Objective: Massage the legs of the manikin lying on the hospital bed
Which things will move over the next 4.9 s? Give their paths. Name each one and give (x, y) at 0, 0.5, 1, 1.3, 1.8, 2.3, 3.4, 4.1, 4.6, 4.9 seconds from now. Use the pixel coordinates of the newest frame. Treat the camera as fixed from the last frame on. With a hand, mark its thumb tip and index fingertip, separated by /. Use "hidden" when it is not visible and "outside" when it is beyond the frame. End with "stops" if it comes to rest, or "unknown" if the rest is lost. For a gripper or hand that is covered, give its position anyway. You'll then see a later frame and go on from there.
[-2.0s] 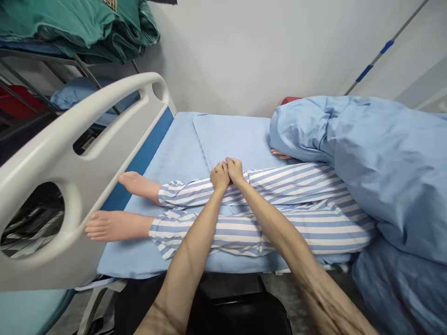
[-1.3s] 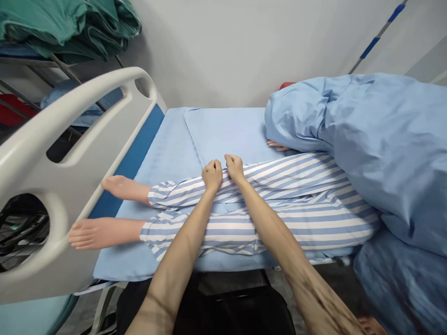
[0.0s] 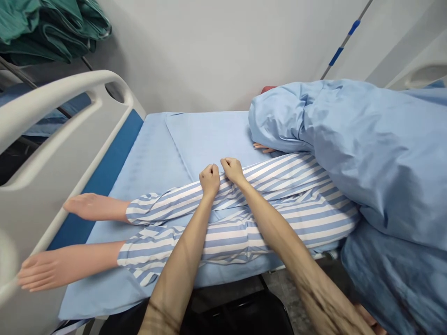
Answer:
left hand: (213, 164)/(213, 175) (223, 156)/(222, 166) (222, 160)/(225, 169) (223, 161)/(225, 170) (226, 162)/(225, 171) (232, 156)/(233, 165) (236, 162)/(235, 169) (242, 165)/(241, 171) stops
right hand: (221, 156)/(227, 165) (224, 155)/(227, 164) (225, 154)/(229, 163) (227, 144)/(233, 153) (233, 157)/(237, 165) (236, 152)/(240, 162) (244, 154)/(249, 161) (244, 153)/(249, 161) (252, 144)/(258, 152) (253, 154)/(258, 160)

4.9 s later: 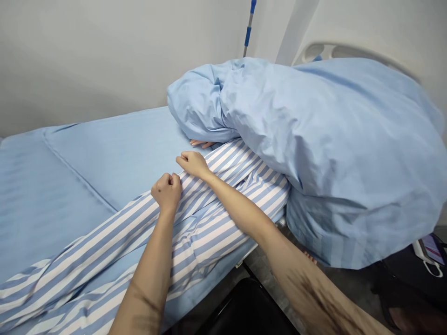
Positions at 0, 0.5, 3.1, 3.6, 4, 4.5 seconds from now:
left hand: (173, 176)/(171, 186) (167, 164)/(165, 175) (184, 163)/(188, 169) (115, 220)/(114, 235) (47, 325)/outside (46, 322)/(65, 314)
right hand: (179, 159)/(188, 164) (178, 158)/(186, 165) (205, 144)/(210, 154) (205, 148)/(213, 154) (206, 154)/(212, 158) outside

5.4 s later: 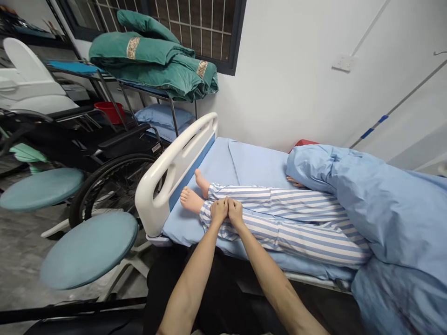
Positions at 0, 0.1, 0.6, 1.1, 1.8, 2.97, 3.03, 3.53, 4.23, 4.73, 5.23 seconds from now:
left hand: (227, 198)/(227, 205) (226, 199)/(227, 205) (226, 199)/(226, 205) (230, 199)/(230, 208) (240, 203)/(239, 208) unknown
right hand: (229, 199)/(228, 208) (228, 199)/(228, 208) (240, 187)/(244, 198) (243, 202)/(245, 212) (246, 201)/(246, 210) (259, 206)/(261, 215) (259, 205)/(261, 215) (259, 207)/(263, 216) (269, 212)/(273, 220) stops

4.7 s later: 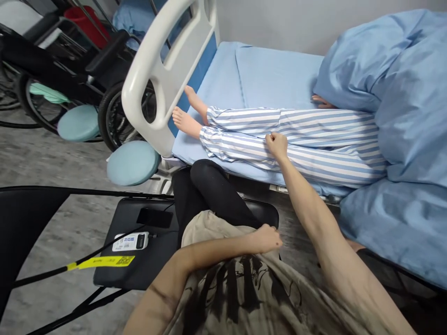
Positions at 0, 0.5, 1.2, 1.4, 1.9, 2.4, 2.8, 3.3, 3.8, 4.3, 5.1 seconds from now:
left hand: (275, 243)/(274, 246) (291, 250)/(289, 248) (284, 204)/(281, 206) (279, 152)/(278, 157) (273, 139)/(272, 143) (272, 139)/(270, 144) (271, 140)/(269, 145) (296, 132)/(290, 143) (293, 140)/(289, 149) (291, 141)/(288, 149) (301, 142)/(299, 152)
right hand: (269, 137)/(271, 144) (269, 137)/(271, 144) (269, 135)/(274, 143) (280, 125)/(286, 136) (287, 126)/(291, 140) (302, 122)/(305, 136) (293, 136)/(296, 147) (301, 133)/(298, 146) (306, 128)/(305, 142) (301, 135)/(299, 148) (311, 133)/(308, 146)

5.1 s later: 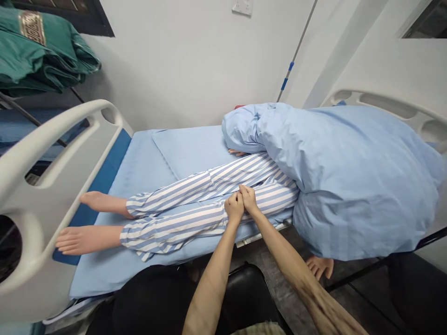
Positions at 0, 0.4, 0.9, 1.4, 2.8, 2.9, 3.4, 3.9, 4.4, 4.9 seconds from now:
left hand: (238, 193)/(241, 202) (239, 193)/(242, 202) (241, 194)/(242, 204) (249, 188)/(251, 197) (254, 181)/(254, 194) (256, 178)/(258, 191) (251, 188)/(254, 194) (251, 187)/(254, 194) (254, 182)/(256, 194) (254, 187)/(257, 194)
right hand: (239, 185)/(244, 195) (241, 182)/(250, 191) (244, 187)/(249, 197) (252, 185)/(253, 195) (256, 182)/(257, 193) (259, 181)/(258, 192) (255, 180)/(259, 191) (253, 183)/(257, 193) (258, 182)/(260, 193) (258, 181)/(261, 192)

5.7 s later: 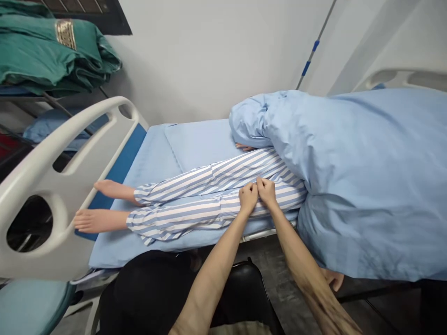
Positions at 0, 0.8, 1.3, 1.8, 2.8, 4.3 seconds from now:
left hand: (253, 185)/(253, 194) (257, 182)/(259, 191) (256, 182)/(257, 192) (259, 175)/(261, 186) (263, 183)/(265, 187) (148, 207)/(152, 207)
right hand: (257, 178)/(260, 189) (260, 177)/(263, 188) (260, 178)/(264, 189) (265, 178)/(266, 189) (273, 173)/(278, 184) (139, 207)/(156, 212)

